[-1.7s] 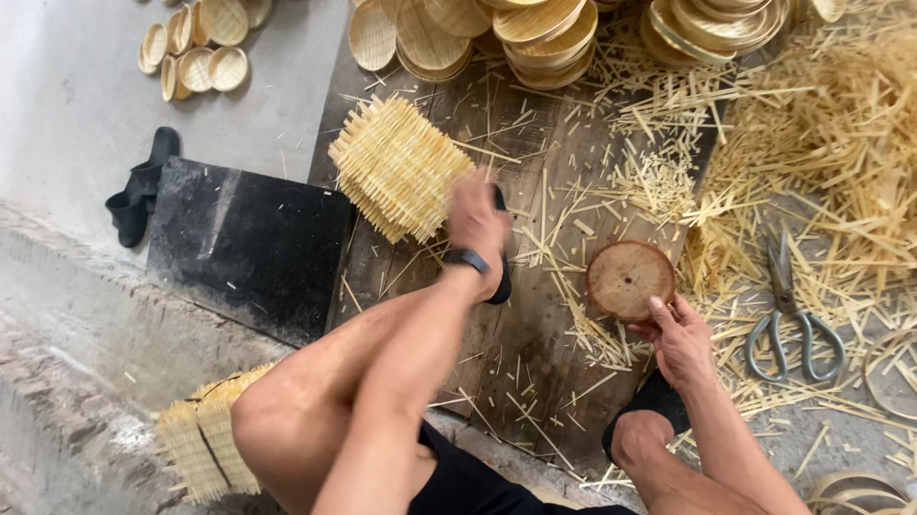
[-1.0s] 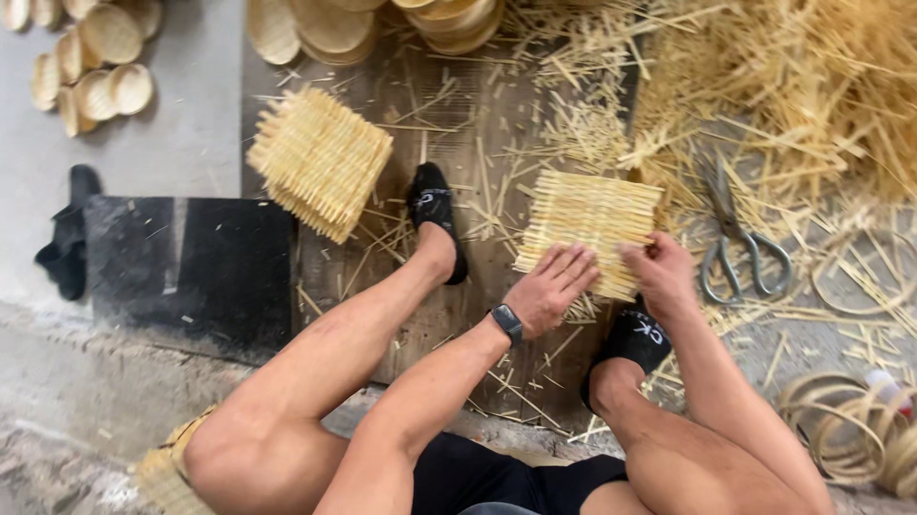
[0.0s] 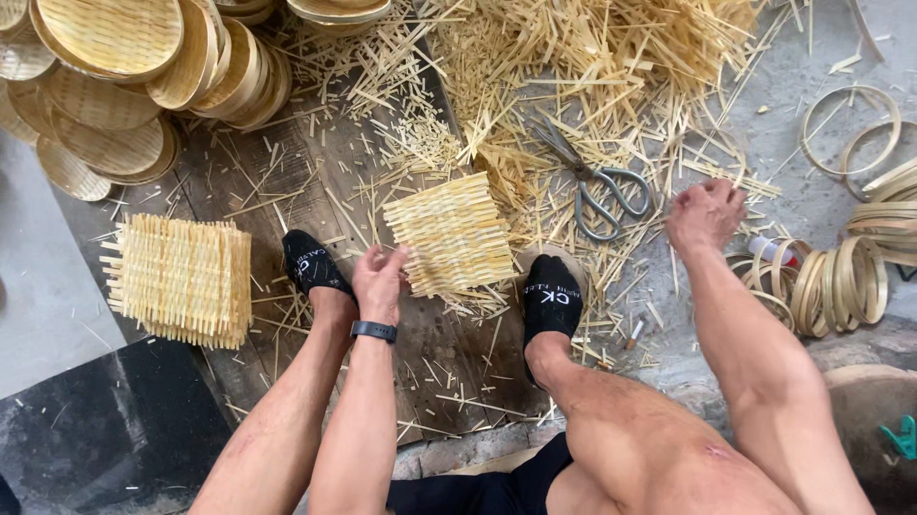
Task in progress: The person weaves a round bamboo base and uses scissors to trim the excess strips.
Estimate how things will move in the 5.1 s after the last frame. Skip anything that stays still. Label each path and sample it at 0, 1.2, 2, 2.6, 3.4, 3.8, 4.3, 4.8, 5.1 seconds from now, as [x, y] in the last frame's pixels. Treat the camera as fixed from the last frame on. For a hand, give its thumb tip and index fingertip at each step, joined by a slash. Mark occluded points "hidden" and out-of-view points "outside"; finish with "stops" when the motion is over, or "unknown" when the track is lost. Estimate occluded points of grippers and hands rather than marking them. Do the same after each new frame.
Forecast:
woven bamboo mat: [450, 235] [484, 266] stops
bamboo rim hoop: [709, 215] hidden [491, 260] [478, 242] [469, 270] [470, 262] [470, 236] [474, 241] [481, 302]
left hand: [406, 253]/[386, 244] [334, 225]/[391, 287] [411, 260]/[434, 255] [378, 242]/[397, 244] [400, 240]/[404, 267] [384, 225]/[398, 252] [413, 234]/[410, 224] [458, 291]/[466, 284] [430, 307]/[454, 305]
right hand: [677, 202]/[685, 198] [402, 274]/[401, 259] [480, 211]/[462, 210] [524, 178]/[483, 209] [476, 220]/[507, 262] [493, 206]/[509, 255] [506, 221]/[509, 204] [530, 183]/[516, 183] [511, 211]/[532, 267]

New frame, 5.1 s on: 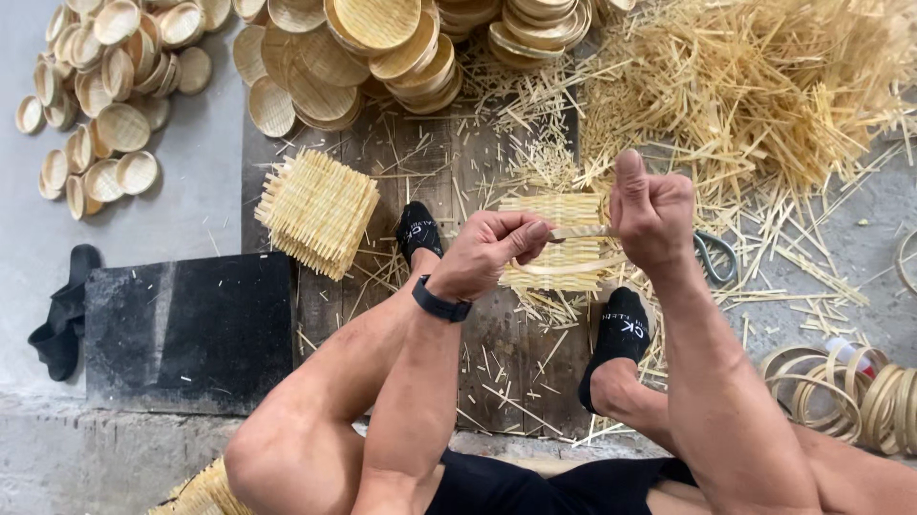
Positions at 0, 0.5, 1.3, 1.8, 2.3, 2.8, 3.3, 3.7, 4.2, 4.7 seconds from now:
bamboo rim hoop: [570, 249] [574, 254] [542, 254] [478, 232] [636, 158] [832, 65] [832, 65] hidden hidden hidden
bamboo rim hoop: hidden hidden hidden hidden hidden hidden [767, 346] [807, 285] [586, 245] [570, 306]
bunch of bamboo hoops: [881, 408] [881, 408] [881, 408] [881, 408] [880, 410] [880, 411] [859, 394] stops
left hand: [540, 228]/[553, 237] [536, 212]/[555, 221] [542, 206]/[535, 197] [458, 198]/[451, 188] [467, 217]/[449, 192] [553, 288]/[540, 248] [562, 283]/[558, 250] [564, 265]/[564, 242] [551, 211]/[569, 222] [538, 195]/[553, 255]
right hand: [630, 161]/[625, 221] [602, 165]/[607, 223] [570, 195]/[536, 230] [496, 235]/[479, 270] [825, 197]/[838, 190] [814, 391]/[823, 396] [730, 348]/[735, 346] [753, 314]/[753, 316] [595, 289]/[609, 250] [573, 256]/[569, 249]

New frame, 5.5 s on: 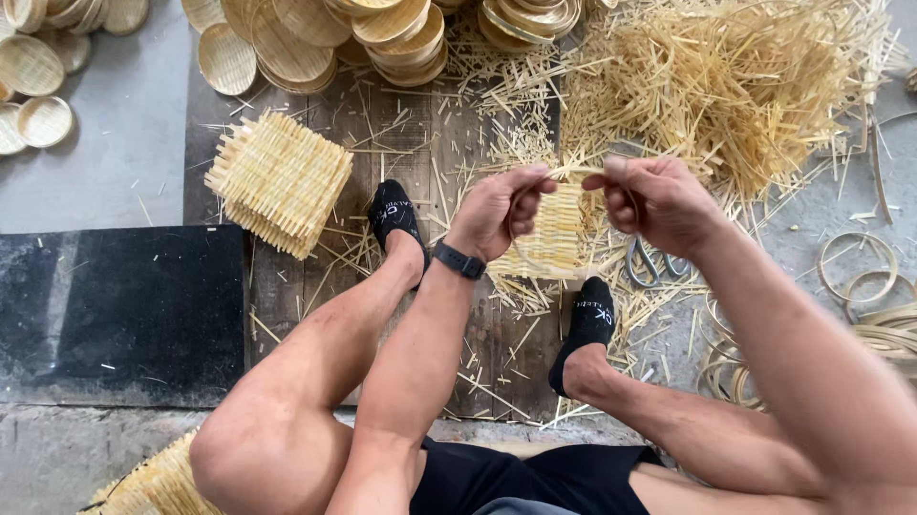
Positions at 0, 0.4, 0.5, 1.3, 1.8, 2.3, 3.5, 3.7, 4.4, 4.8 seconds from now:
woven bamboo mat: [545, 232] [545, 232] [545, 232] [522, 225] [522, 233] [527, 227] [538, 225] [532, 225] [525, 232] [514, 246]
bamboo rim hoop: [570, 223] [547, 223] [544, 215] [521, 229] [522, 242] [525, 233] [536, 234] [529, 234] [520, 242] [513, 253]
left hand: [528, 166]/[536, 184] [515, 170]/[512, 188] [505, 169]/[505, 187] [485, 223]/[479, 218] [481, 231]/[479, 233] [486, 222]/[481, 221] [527, 190]/[534, 192] [525, 191]/[529, 191] [514, 197]/[517, 199] [512, 208]/[508, 209]
right hand: [619, 159]/[603, 188] [592, 168]/[595, 207] [588, 177]/[582, 200] [558, 223]/[564, 221] [560, 232]/[564, 234] [561, 229]/[568, 225] [515, 260]/[519, 276] [511, 261]/[507, 280] [528, 251]/[527, 265] [537, 232]/[545, 249]

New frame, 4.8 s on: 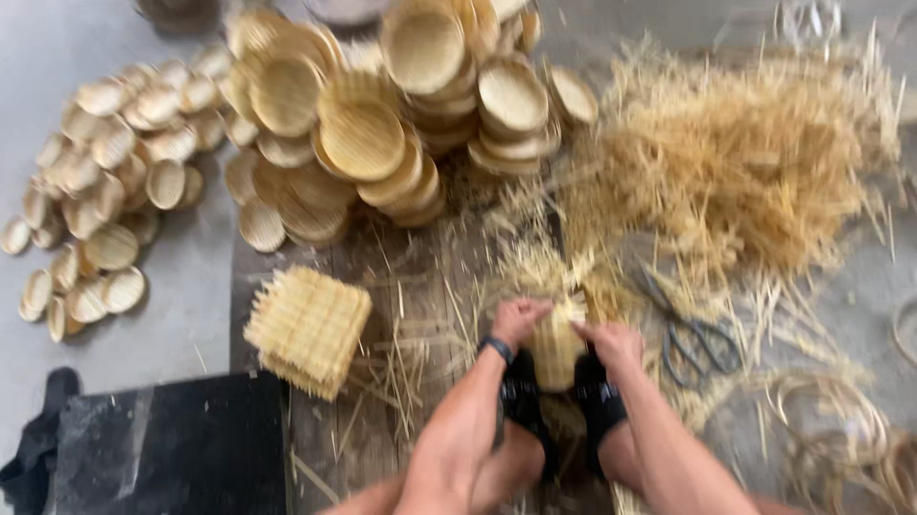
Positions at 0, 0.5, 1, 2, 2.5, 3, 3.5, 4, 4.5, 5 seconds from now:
round wooden mold with block handle: hidden hidden [558, 309] [569, 316] [568, 315] [569, 323] [573, 330] [569, 329] stops
woven bamboo mat: [557, 340] [564, 316] hidden hidden hidden hidden hidden hidden hidden hidden
bamboo rim hoop: [557, 348] [564, 322] [557, 309] [569, 316] [568, 315] [569, 323] [573, 330] stops
large metal scissors: [678, 323] [678, 323] [676, 304] [641, 327] [653, 316] [636, 318] [628, 324] [618, 325] [625, 324] [631, 323]
left hand: [549, 305]/[546, 306] [554, 311]/[552, 294] [563, 331]/[548, 308] [584, 336]/[551, 298] [585, 334]/[549, 299] [573, 337]/[559, 303] [573, 345]/[564, 310] [586, 349]/[580, 310] [576, 364]/[596, 330] [576, 355]/[571, 312]
right hand: [577, 325]/[589, 340] [783, 269]/[799, 275] [689, 346]/[703, 321] [662, 339]/[673, 333] [664, 338]/[689, 327] [654, 344]/[678, 326] [641, 352]/[666, 335] [640, 349]/[657, 333] [653, 347]/[663, 338] [652, 351]/[666, 342]

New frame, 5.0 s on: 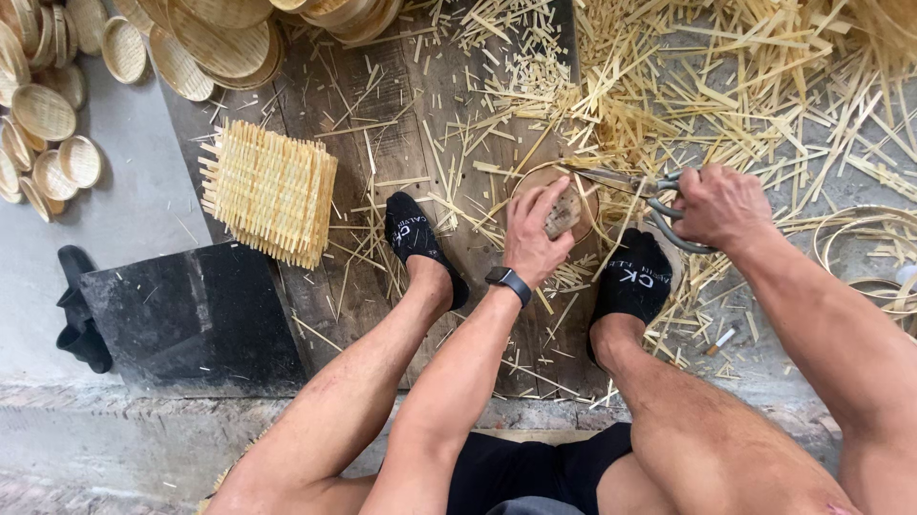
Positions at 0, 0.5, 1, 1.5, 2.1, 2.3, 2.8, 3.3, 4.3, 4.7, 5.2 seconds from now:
round wooden mold with block handle: [556, 209] [557, 209] [565, 207] [567, 228] [572, 223] [566, 217] [558, 200] [581, 212] [576, 216] [547, 212] [552, 204]
bamboo rim hoop: [555, 206] [555, 207] [565, 207] [566, 219] [569, 219] [565, 215] [558, 196] hidden hidden hidden hidden
large metal scissors: [645, 186] [658, 177] [725, 143] [733, 140] stops
left hand: [563, 231]/[561, 177] [547, 240]/[580, 193] [578, 234]/[560, 184] [554, 184]/[551, 178] [532, 216]/[528, 210] [529, 212]/[521, 205] [537, 226]/[541, 219] [569, 198]/[569, 177] [499, 167]/[507, 193] [469, 196]/[461, 182] [310, 218]/[270, 197]
right hand: [671, 208]/[694, 193] [670, 204]/[707, 188] [709, 191]/[760, 171] [593, 202]/[597, 197] [609, 209]/[607, 208] [602, 201]/[604, 205] [593, 214]/[594, 221] [563, 228]/[579, 214] [600, 222]/[591, 211] [583, 206]/[581, 189] [605, 209]/[597, 217]

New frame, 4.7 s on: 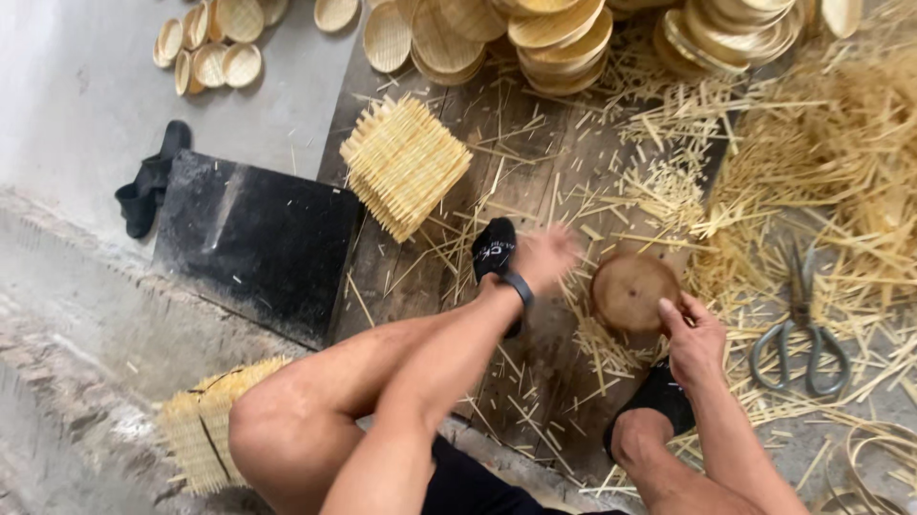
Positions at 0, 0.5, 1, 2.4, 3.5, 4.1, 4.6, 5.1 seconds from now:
woven bamboo mat: [407, 160] [410, 153] [521, 104] [662, 292] stops
bamboo rim hoop: hidden hidden hidden outside [702, 350] [711, 348] [695, 371] [690, 355]
left hand: [564, 247]/[561, 233] [425, 192]/[403, 157] [488, 170]/[497, 163] [630, 243]/[623, 223] [697, 267]/[682, 286] [688, 261]/[678, 284] [688, 304]/[674, 321] [657, 273]/[645, 300]
right hand: [664, 305]/[666, 291] [679, 317]/[666, 322] [719, 307]/[693, 304] [890, 463]/[880, 454] [789, 314]/[766, 349] [785, 303]/[789, 350] [747, 315]/[738, 345] [780, 317]/[765, 353]

